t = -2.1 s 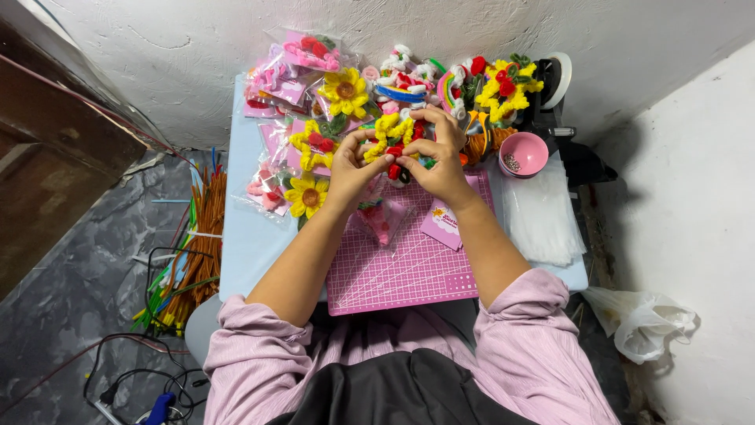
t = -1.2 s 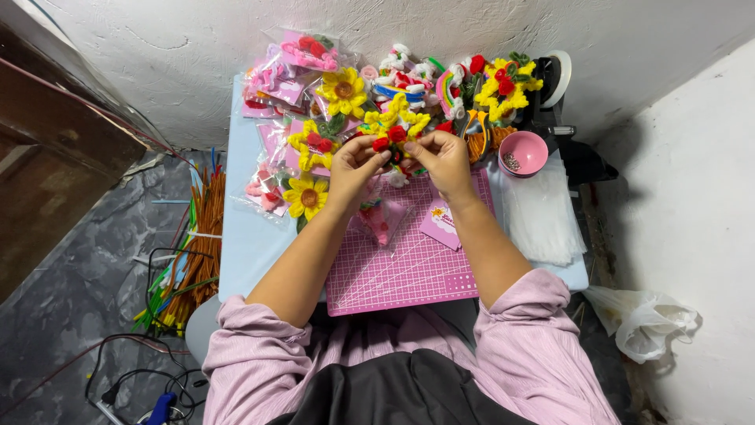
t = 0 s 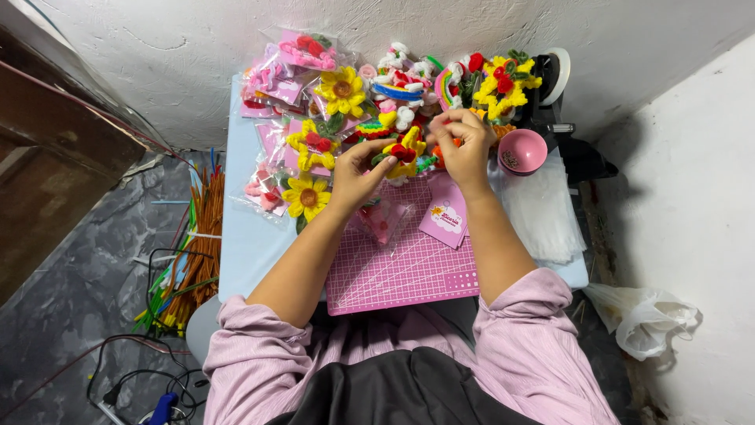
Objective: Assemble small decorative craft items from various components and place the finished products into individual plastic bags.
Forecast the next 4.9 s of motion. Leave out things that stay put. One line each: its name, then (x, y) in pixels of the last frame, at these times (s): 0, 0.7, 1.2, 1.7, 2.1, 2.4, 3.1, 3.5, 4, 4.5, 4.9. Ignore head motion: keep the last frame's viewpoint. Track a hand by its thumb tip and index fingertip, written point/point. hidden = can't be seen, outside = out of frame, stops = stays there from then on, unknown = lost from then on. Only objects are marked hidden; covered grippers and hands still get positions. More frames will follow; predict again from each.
yellow pipe-cleaner star with red cherries: (401, 152) (394, 160) (397, 169) (398, 169) (396, 165) (393, 158) (392, 159) (395, 150) (398, 145) (393, 141) (392, 138)
left hand: (395, 155)/(393, 138) (398, 159)/(392, 138) (399, 162)/(386, 134) (399, 164)/(392, 140) (395, 160)/(387, 138) (394, 151)/(385, 130) (386, 150)/(378, 134) (363, 137)/(373, 130) (384, 150)/(378, 138) (381, 146)/(374, 135) (380, 143)/(374, 133)
right hand: (428, 125)/(429, 138) (397, 152)/(400, 145) (422, 128)/(425, 112) (403, 145)/(405, 152) (430, 125)/(430, 116) (404, 151)/(406, 144) (424, 124)/(419, 142) (408, 144)/(411, 142) (429, 125)/(426, 131) (397, 157)/(399, 153) (426, 124)/(416, 119)

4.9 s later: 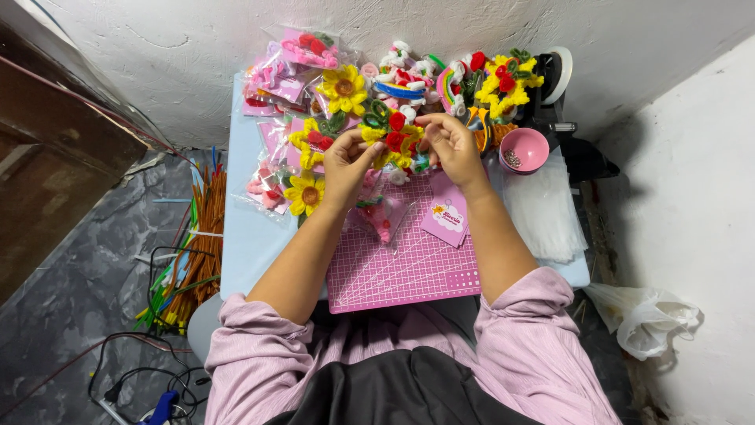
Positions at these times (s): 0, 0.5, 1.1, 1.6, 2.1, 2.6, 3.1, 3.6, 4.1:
left hand: (382, 142)/(376, 132) (372, 140)/(376, 123) (386, 158)/(376, 138) (389, 158)/(378, 136) (392, 159)/(379, 135) (389, 156)/(375, 131) (387, 152)/(371, 127) (396, 164)/(388, 136) (394, 162)/(385, 134)
right hand: (428, 123)/(417, 119) (418, 139)/(415, 129) (441, 118)/(438, 120) (403, 138)/(414, 142) (443, 114)/(440, 130) (442, 124)/(441, 106) (412, 139)/(428, 152) (403, 141)/(409, 143) (435, 120)/(436, 116)

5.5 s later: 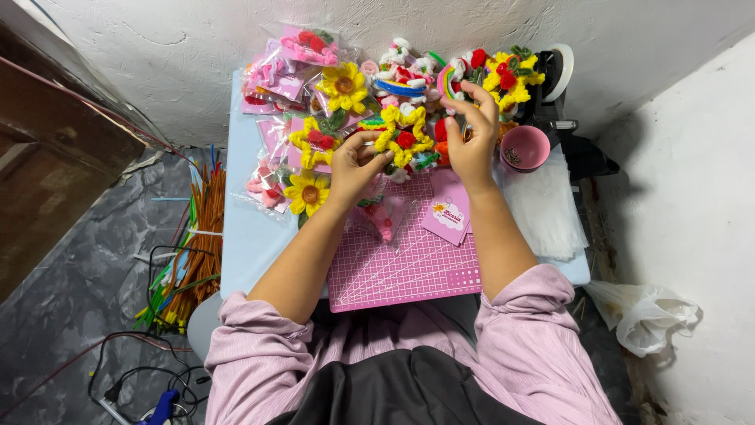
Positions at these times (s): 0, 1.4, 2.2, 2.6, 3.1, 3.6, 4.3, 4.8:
yellow pipe-cleaner star with red cherries: (403, 136) (395, 129) (397, 133) (406, 138) (414, 146) (412, 149) (398, 129) (392, 123)
left hand: (388, 152)/(381, 136) (383, 146)/(369, 123) (380, 140)/(377, 130) (385, 146)/(382, 136) (363, 131)/(373, 146) (387, 147)/(387, 140) (369, 134)/(367, 124) (365, 132)/(361, 122)
right hand: (451, 118)/(443, 102) (417, 144)/(410, 127) (408, 140)/(417, 137) (435, 117)/(429, 105) (418, 134)/(423, 125) (433, 120)/(431, 147) (427, 120)/(425, 121) (444, 118)/(444, 125)

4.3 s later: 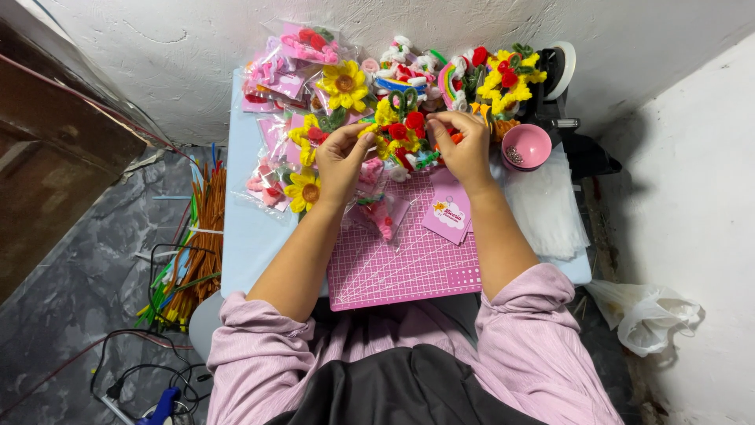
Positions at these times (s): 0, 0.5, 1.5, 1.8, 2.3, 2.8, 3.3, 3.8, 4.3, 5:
yellow pipe-cleaner star with red cherries: (399, 128) (393, 122) (396, 125) (401, 130) (403, 126) (395, 145) (387, 148) (388, 151) (390, 153) (388, 158)
left hand: (370, 133)/(368, 123) (366, 131)/(362, 121) (368, 132)/(364, 122) (364, 131)/(369, 131) (398, 159)/(375, 125) (390, 147)/(382, 128) (384, 142)/(375, 132) (382, 143)/(376, 135) (389, 143)/(381, 132) (388, 146)/(383, 145)
right hand: (429, 119)/(427, 119) (446, 117)/(445, 124) (429, 122)/(422, 119) (408, 140)/(417, 141) (412, 137)/(419, 136) (398, 152)/(405, 151) (398, 154)/(411, 148) (407, 140)/(419, 153) (409, 137)/(415, 144) (406, 141)/(410, 145)

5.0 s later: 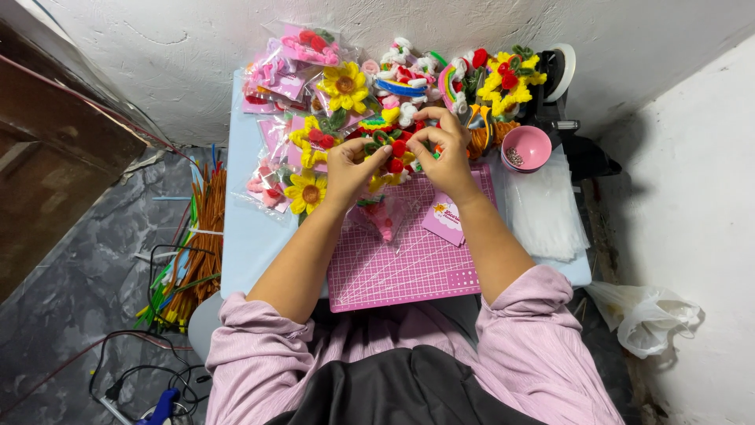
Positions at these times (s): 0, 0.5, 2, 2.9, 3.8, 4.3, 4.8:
left hand: (388, 147)/(384, 146) (396, 152)/(390, 142) (386, 141)/(386, 136) (400, 163)/(391, 151) (400, 161)/(389, 171) (400, 168)/(390, 171) (401, 168)/(389, 173)
right hand: (407, 142)/(410, 146) (400, 150)/(405, 146) (402, 152)/(403, 147) (405, 148)/(402, 140) (409, 154)/(409, 143) stops

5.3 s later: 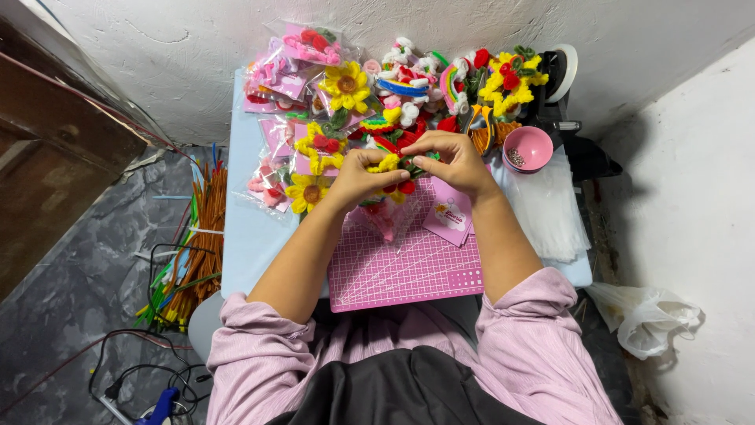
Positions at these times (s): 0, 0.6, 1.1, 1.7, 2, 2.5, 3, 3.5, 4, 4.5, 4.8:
yellow pipe-cleaner star with red cherries: (393, 177) (399, 197) (400, 198) (400, 195) (401, 189) (402, 147) (404, 139) (401, 157) (398, 149) stops
left hand: (408, 182)/(396, 182) (411, 204)/(404, 199) (410, 205)/(405, 198) (412, 202)/(405, 196) (412, 194)/(401, 191) (395, 148)/(391, 132) (387, 142)/(385, 130) (394, 152)/(389, 136) (394, 151)/(383, 128) (387, 142)/(380, 131) (387, 144)/(379, 133)
right hand: (410, 161)/(403, 151) (412, 186)/(407, 176) (410, 184)/(407, 177) (408, 177)/(407, 175) (409, 164)/(406, 165) (415, 145)/(417, 133) (448, 108)/(435, 120) (401, 153)/(413, 121) (396, 150)/(411, 144) (394, 153)/(405, 149) (393, 156)/(402, 153)

